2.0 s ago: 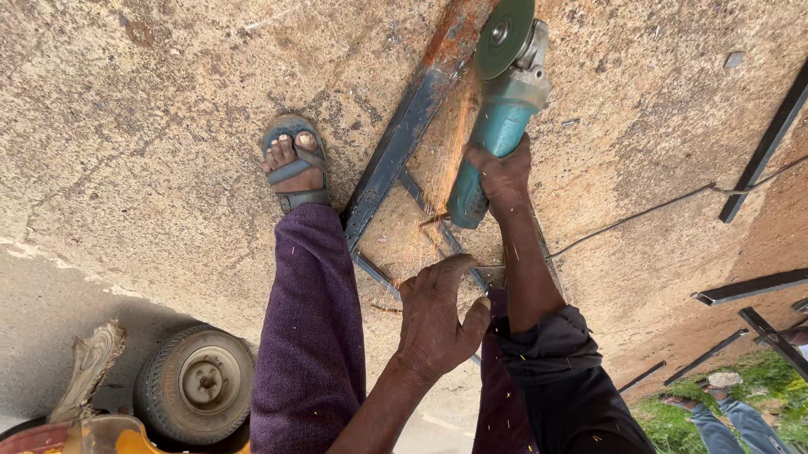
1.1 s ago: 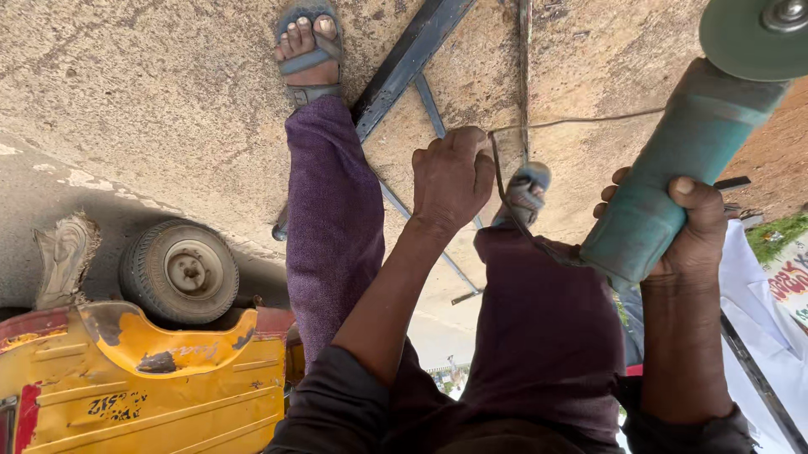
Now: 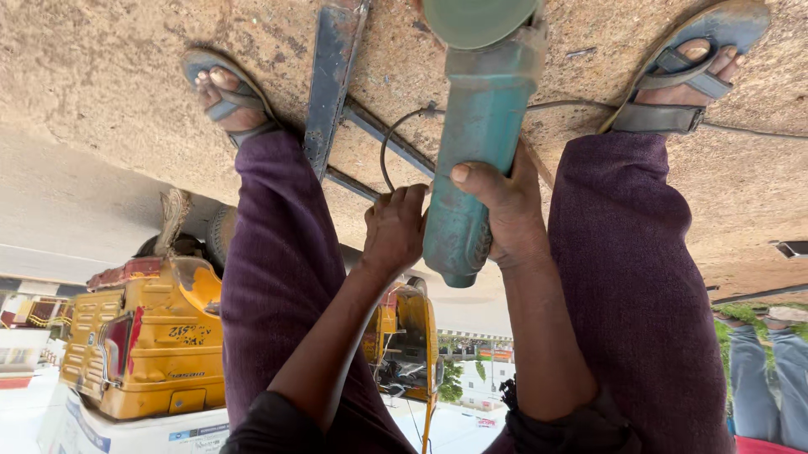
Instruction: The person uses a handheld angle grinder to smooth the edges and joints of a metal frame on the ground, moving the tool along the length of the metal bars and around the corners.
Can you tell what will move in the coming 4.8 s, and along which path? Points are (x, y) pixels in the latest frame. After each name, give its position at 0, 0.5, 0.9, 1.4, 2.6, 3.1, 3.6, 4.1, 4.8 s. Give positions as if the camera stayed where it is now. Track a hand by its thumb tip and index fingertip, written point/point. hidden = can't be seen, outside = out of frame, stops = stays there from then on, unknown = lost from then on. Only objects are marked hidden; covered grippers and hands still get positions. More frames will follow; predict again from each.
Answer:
teal corded angle grinder: (482, 120) outside outside outside hidden (507, 396) (517, 382) (594, 361) (579, 344)
left hand: (435, 209)/(425, 188) outside outside (533, 449)/(520, 426) outside outside (754, 373)/(765, 367) (698, 392)/(702, 387) (612, 364)/(611, 358)
right hand: (465, 172)/(475, 130) outside/(722, 343) outside/(804, 314) outside/(762, 417) (553, 403)/(545, 366) (536, 394)/(525, 370) (532, 395)/(519, 381) (608, 375)/(600, 360) (592, 355)/(584, 342)

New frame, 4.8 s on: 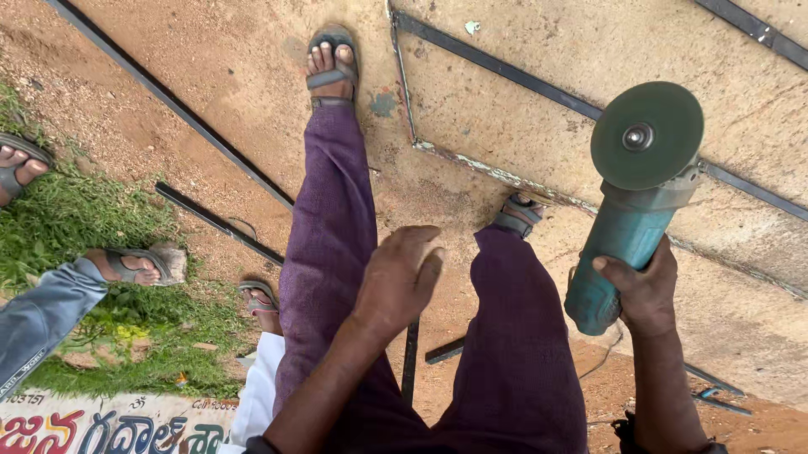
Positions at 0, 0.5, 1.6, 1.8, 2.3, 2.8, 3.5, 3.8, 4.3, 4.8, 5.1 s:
teal corded angle grinder: (631, 214) outside outside outside outside outside outside outside (439, 71) (440, 82) (438, 85)
left hand: (437, 256)/(432, 234) (363, 185)/(357, 178) (368, 154)/(359, 135) (370, 157)/(362, 137) (346, 133)/(345, 122) (338, 140)/(340, 132) (316, 136)/(324, 129) (303, 129)/(313, 122) (327, 152)/(334, 142) (326, 155)/(332, 145) (338, 170)/(342, 159)
right hand: (600, 259)/(623, 225) outside outside outside outside outside outside outside (419, 99)/(454, 70) (419, 115)/(458, 87) (417, 116)/(453, 90)

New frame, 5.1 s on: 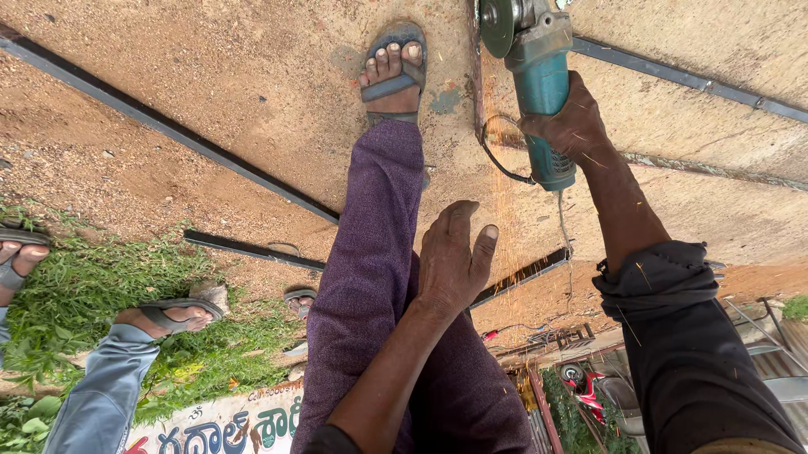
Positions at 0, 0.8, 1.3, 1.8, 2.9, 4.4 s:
teal corded angle grinder: (539, 82) (538, 92) (542, 77) (535, 76) (534, 63) outside
left hand: (491, 228)/(471, 203) (567, 153)/(527, 151) (567, 136)/(530, 135) (555, 135)/(520, 134) (549, 123)/(510, 122) outside
right hand: (523, 124)/(552, 82) (526, 143)/(556, 103) (523, 123)/(556, 81) (517, 124)/(554, 82) (514, 115)/(548, 79) outside

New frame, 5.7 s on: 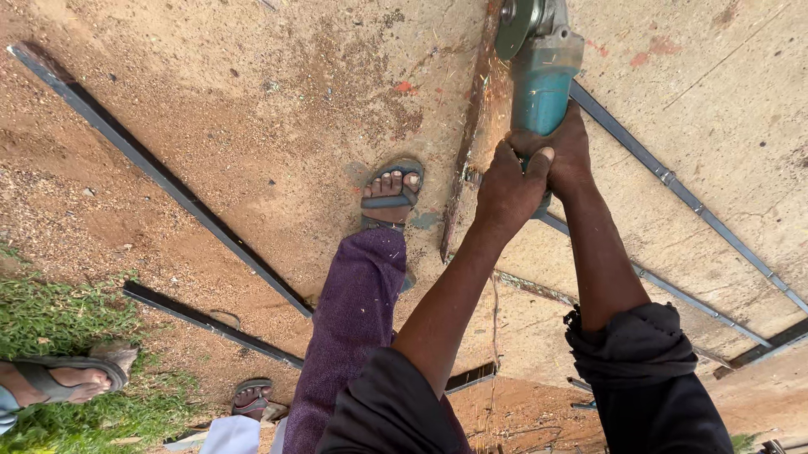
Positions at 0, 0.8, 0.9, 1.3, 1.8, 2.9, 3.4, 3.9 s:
teal corded angle grinder: (543, 88) (541, 94) (544, 84) (532, 109) (552, 353) (509, 373) hidden hidden
left hand: (549, 151)/(515, 143) (544, 150)/(514, 139) (548, 146)/(517, 134) (543, 173)/(514, 155) outside/(554, 452) outside/(473, 434) (318, 356)/(309, 358) (297, 376)/(280, 369)
right hand: (510, 136)/(546, 104) (510, 129)/(545, 105) (511, 127)/(548, 100) (509, 150)/(535, 130) (559, 393)/(518, 378) (524, 364)/(520, 355) unknown

